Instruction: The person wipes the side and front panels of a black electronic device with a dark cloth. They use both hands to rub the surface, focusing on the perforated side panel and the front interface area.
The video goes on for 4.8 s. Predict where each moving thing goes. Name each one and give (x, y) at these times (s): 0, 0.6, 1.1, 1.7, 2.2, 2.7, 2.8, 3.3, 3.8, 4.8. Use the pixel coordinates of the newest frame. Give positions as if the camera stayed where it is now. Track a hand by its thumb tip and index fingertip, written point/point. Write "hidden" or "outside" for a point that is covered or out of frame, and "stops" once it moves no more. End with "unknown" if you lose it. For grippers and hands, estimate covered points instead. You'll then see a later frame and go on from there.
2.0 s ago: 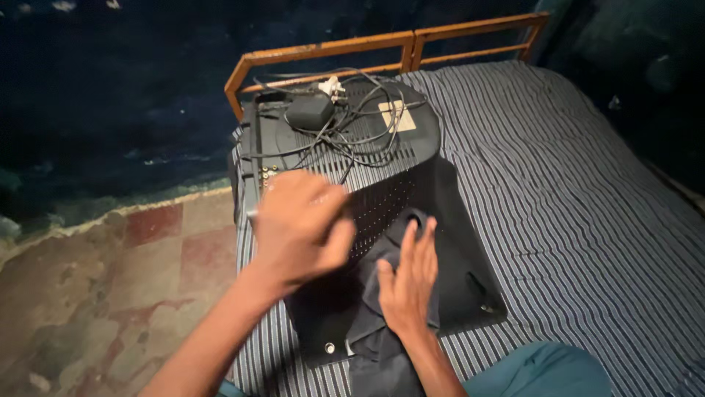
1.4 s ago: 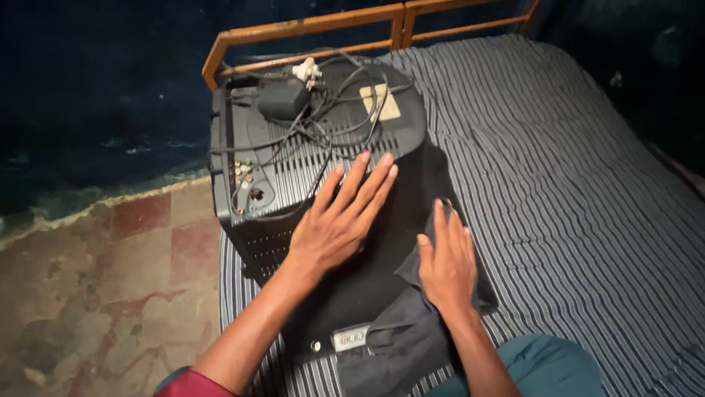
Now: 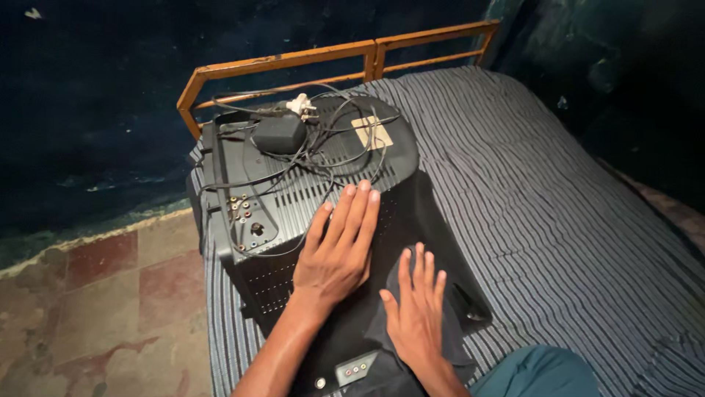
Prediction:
dark grey cloth: (405, 351) (397, 313) (400, 336) (401, 329) (419, 364) (415, 367) (413, 370) (413, 375) (409, 376) (411, 381)
left hand: (362, 232)/(369, 192) (365, 234)/(369, 194) (362, 237)/(368, 196) (361, 240)/(367, 199) (357, 241)/(368, 198) (356, 245)/(367, 201) unknown
right hand: (385, 287)/(410, 247) (401, 238)/(413, 204) (393, 257)/(405, 223) (393, 234)/(412, 197) (459, 293)/(451, 266) (432, 281)/(442, 256) (410, 287)/(433, 254) (413, 290)/(411, 279) (408, 287)/(405, 276) (400, 289)/(401, 281)

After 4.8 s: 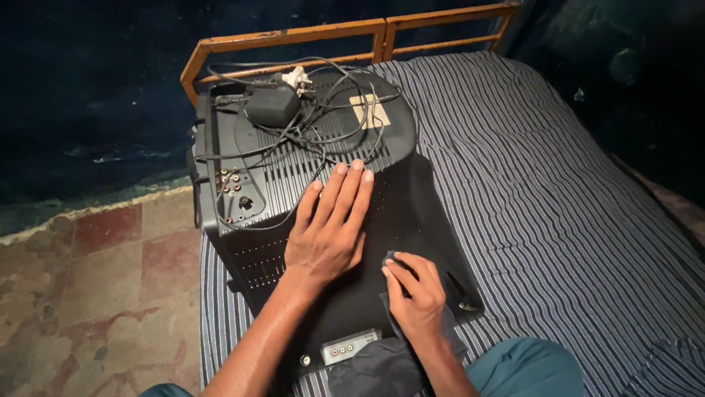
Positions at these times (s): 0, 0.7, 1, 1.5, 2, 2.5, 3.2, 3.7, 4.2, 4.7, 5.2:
dark grey cloth: (397, 355) (400, 346) (398, 345) (403, 343) (400, 342) (407, 339) (396, 331) (410, 348) (399, 309) (415, 350) (417, 346)
left hand: (355, 219)/(366, 172) (359, 235)/(366, 188) (366, 252)/(368, 213) stops
right hand: (393, 266)/(393, 259) (413, 248)/(414, 237) (407, 246)/(408, 238) (420, 238)/(419, 232) (421, 241)/(419, 235) (437, 240)/(439, 235) (410, 220)/(412, 214) (451, 268)/(454, 260) (408, 202)/(412, 196) (448, 260)/(445, 246) (447, 264)/(441, 255)

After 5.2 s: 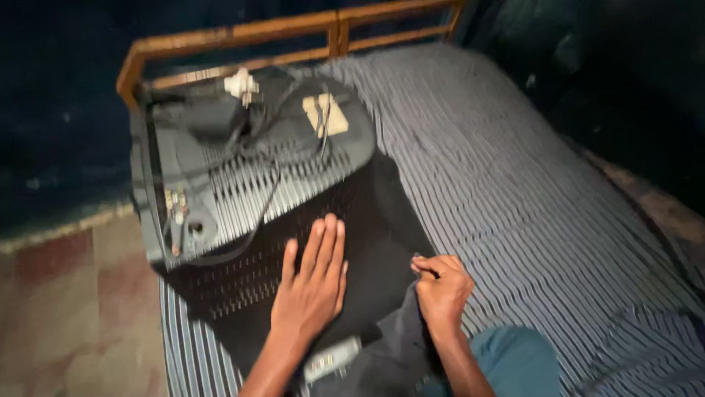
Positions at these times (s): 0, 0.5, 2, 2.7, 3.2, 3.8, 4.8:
dark grey cloth: (399, 348) (371, 364) (364, 368) (380, 362) (364, 374) (368, 374) (363, 368)
left hand: (342, 264)/(337, 226) (342, 263)/(336, 223) (329, 270)/(318, 226) (306, 306)/(280, 272) (237, 306)/(184, 293) stops
right hand: (422, 262)/(415, 255) (378, 247)/(383, 248) (345, 279)/(349, 282) (322, 283)/(321, 283) (292, 309)/(288, 310) (291, 309)/(292, 308) (289, 314)/(284, 300)

